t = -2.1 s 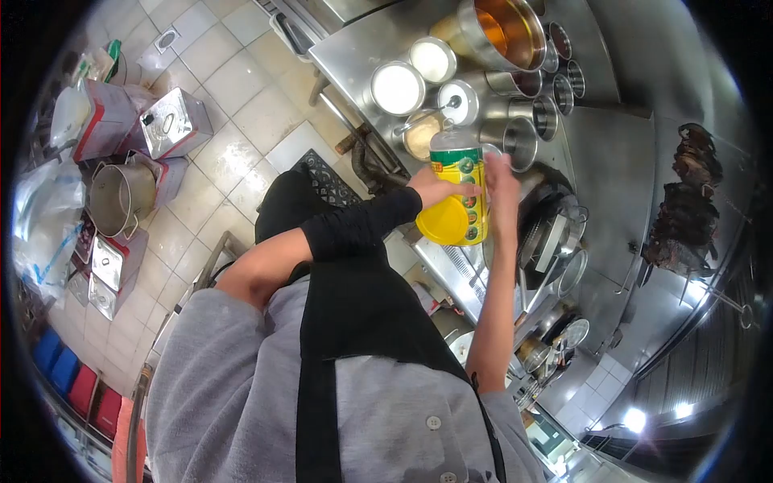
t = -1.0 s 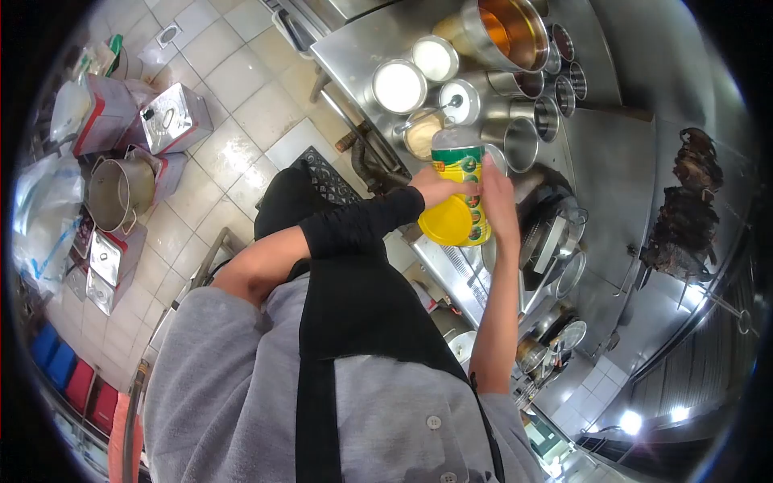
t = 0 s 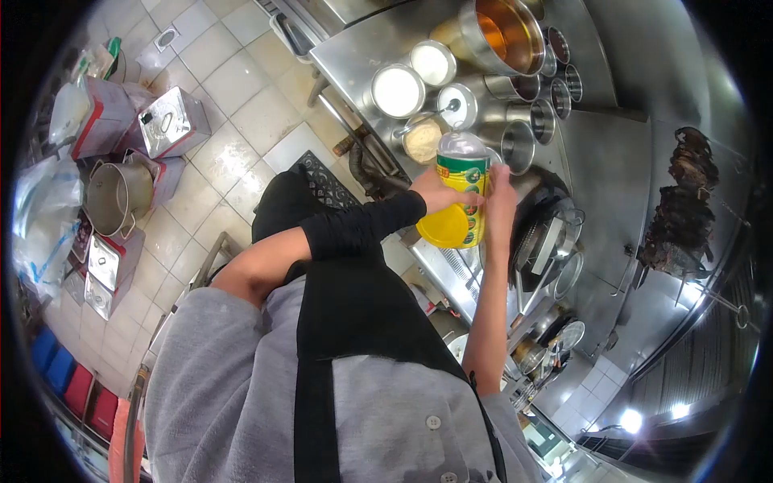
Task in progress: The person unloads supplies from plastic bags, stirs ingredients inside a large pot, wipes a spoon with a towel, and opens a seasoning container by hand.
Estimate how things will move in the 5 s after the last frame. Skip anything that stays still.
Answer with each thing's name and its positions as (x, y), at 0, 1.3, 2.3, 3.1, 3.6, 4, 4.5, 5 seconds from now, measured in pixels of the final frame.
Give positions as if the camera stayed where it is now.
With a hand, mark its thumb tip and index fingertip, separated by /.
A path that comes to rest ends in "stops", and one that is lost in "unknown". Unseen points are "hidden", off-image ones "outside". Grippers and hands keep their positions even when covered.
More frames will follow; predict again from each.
yellow and green seasoning can: (461, 187) (479, 278) (460, 264) (467, 263) (472, 275) (460, 263) (465, 264) (469, 285)
yellow plastic lid: (442, 223) hidden hidden (470, 302) (475, 271) (479, 275) (487, 271) (477, 285)
left hand: (478, 201)/(469, 177) (464, 288)/(482, 257) (450, 278)/(468, 246) (452, 281)/(470, 243) (486, 266)/(480, 252) (469, 256)/(473, 248) (470, 260)/(478, 256) (488, 273)/(488, 263)
right hand: (506, 168)/(490, 168) (476, 298)/(495, 289) (473, 295)/(493, 290) (470, 304)/(476, 298) (474, 280)/(491, 278) (471, 282)/(492, 282) (481, 271)/(499, 272) (458, 284)/(490, 284)

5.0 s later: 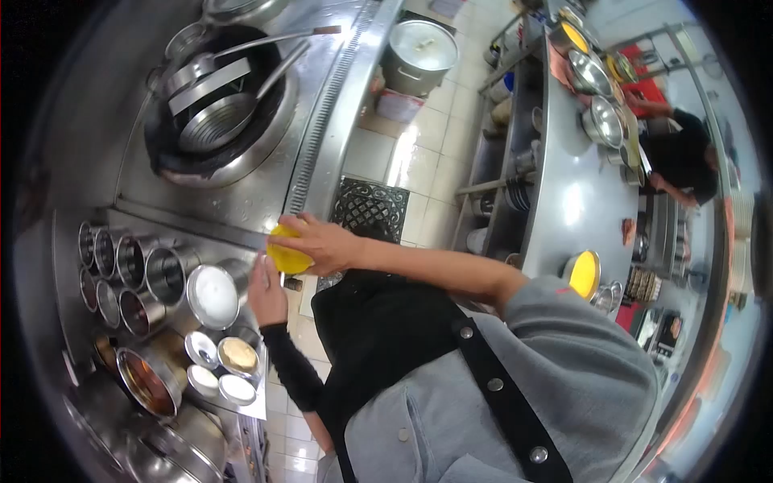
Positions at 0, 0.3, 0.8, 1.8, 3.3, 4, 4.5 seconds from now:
yellow and green seasoning can: (296, 258) (319, 211) (469, 121) (532, 118) hidden hidden hidden
yellow plastic lid: (289, 248) (316, 200) (486, 120) hidden hidden hidden hidden
left hand: (267, 259)/(260, 247) (464, 318)/(487, 250) (553, 42)/(552, 42) (498, 75)/(495, 74) outside/(563, 0) outside outside
right hand: (304, 273)/(275, 237) (314, 227)/(314, 176) (471, 123)/(497, 115) (518, 119)/(530, 114) (536, 8)/(531, 7) outside outside

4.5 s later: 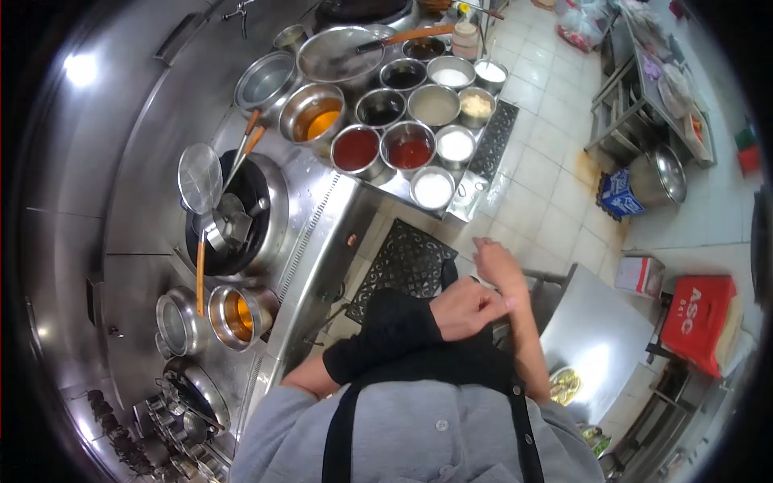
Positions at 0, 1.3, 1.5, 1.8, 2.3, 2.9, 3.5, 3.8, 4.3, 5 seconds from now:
long steel ladle with wooden grip: (465, 6) (465, 6) (465, 6) (465, 6) (465, 6) (465, 6) outside outside outside outside
left hand: (511, 301)/(478, 316) (531, 176)/(539, 173) (579, 175)/(587, 171) (630, 181)/(634, 183) (628, 86)/(630, 89) outside outside outside outside outside
right hand: (477, 258)/(478, 243) (486, 185)/(482, 173) (536, 182)/(535, 173) (597, 189)/(598, 182) (595, 115)/(593, 108) (507, 10)/(499, 3) (478, 4)/(482, 6) outside outside outside

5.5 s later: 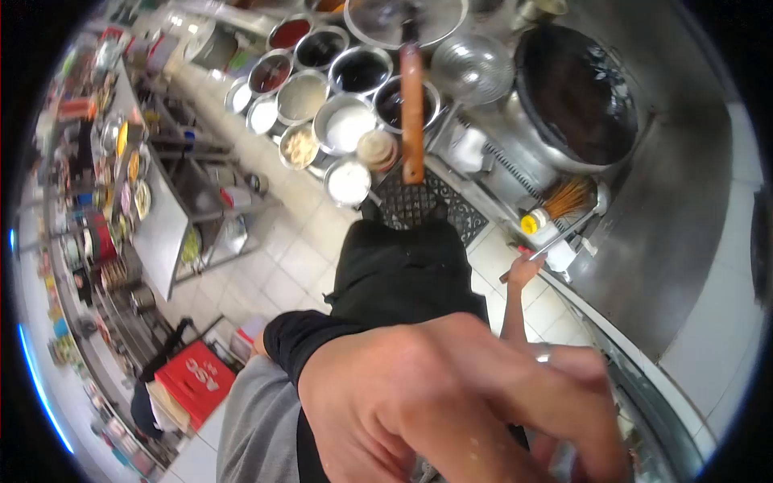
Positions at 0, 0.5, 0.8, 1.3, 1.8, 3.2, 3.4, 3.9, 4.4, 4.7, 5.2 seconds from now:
long steel ladle with wooden grip: (560, 237) (506, 231) (506, 231) (506, 231) hidden hidden hidden hidden hidden hidden hidden
left hand: outside (152, 339)/(165, 326) (139, 300)/(141, 290) (115, 224)/(115, 213) (107, 112)/(110, 103) (102, 66)/(104, 64) (99, 59)/(100, 57) (104, 50)/(106, 49) (125, 22)/(126, 22) (140, 18)/(141, 18) (148, 23)/(150, 23)
right hand: (528, 251)/(547, 253) (448, 246)/(456, 236) (368, 238)/(373, 239) (267, 170)/(271, 168) (172, 109)/(174, 108) (165, 30)/(168, 30) (152, 29)/(152, 30) (114, 44)/(115, 45) (107, 34)/(107, 34) (115, 25)/(116, 25) (122, 23)/(123, 22)

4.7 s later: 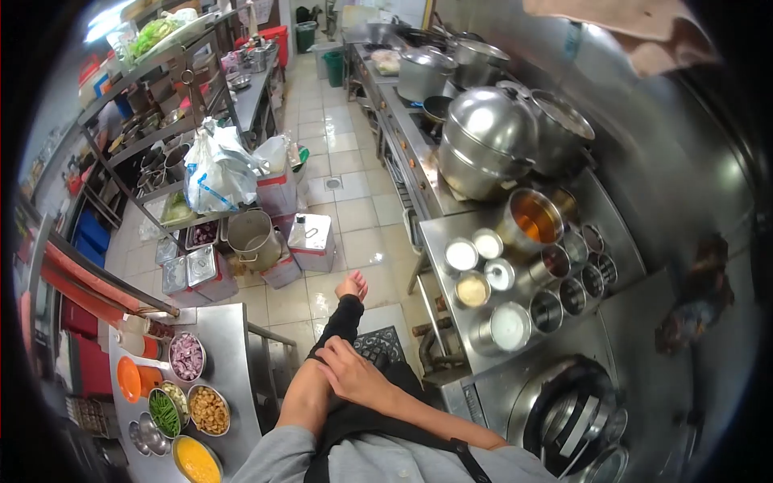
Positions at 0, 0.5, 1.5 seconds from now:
left hand: (358, 282)/(355, 268) (351, 282)/(352, 284) (297, 272)/(302, 270)
right hand: (321, 369)/(321, 357) (329, 309)/(334, 310) (275, 240)/(271, 234)

